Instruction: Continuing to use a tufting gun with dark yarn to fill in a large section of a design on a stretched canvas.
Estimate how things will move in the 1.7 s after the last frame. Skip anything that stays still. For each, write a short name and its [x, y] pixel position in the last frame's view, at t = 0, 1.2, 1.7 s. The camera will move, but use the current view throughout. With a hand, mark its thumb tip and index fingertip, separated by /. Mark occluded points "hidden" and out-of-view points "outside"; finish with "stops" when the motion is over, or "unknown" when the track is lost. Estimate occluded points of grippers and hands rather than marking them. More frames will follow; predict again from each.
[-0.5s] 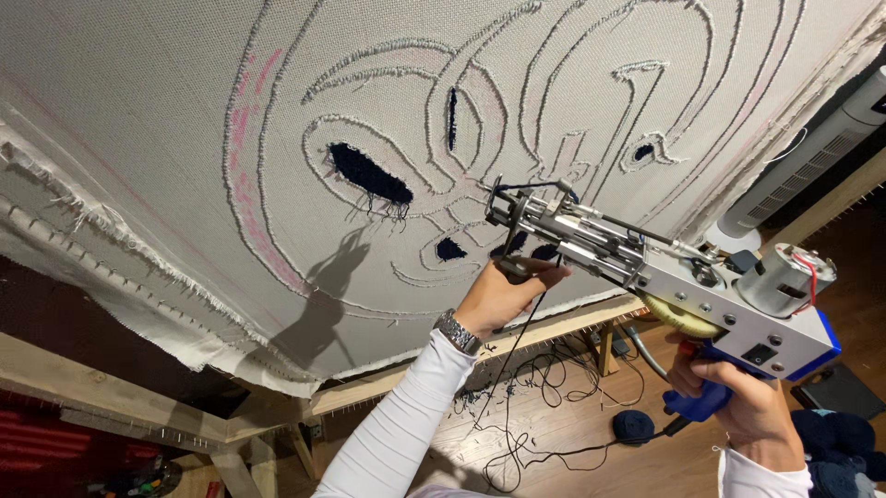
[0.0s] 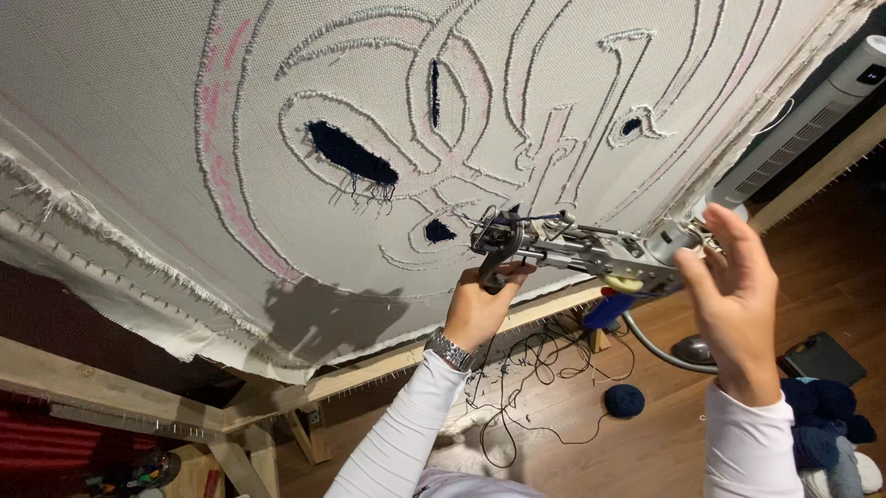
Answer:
metal tufting gun with blue handle: [609, 257] [487, 260] [494, 282]
left hand: [522, 278]/[528, 269] [448, 321]/[448, 315] [443, 348]/[452, 341]
right hand: [682, 260]/[707, 217] [569, 336]/[544, 332] [571, 341]/[576, 313]

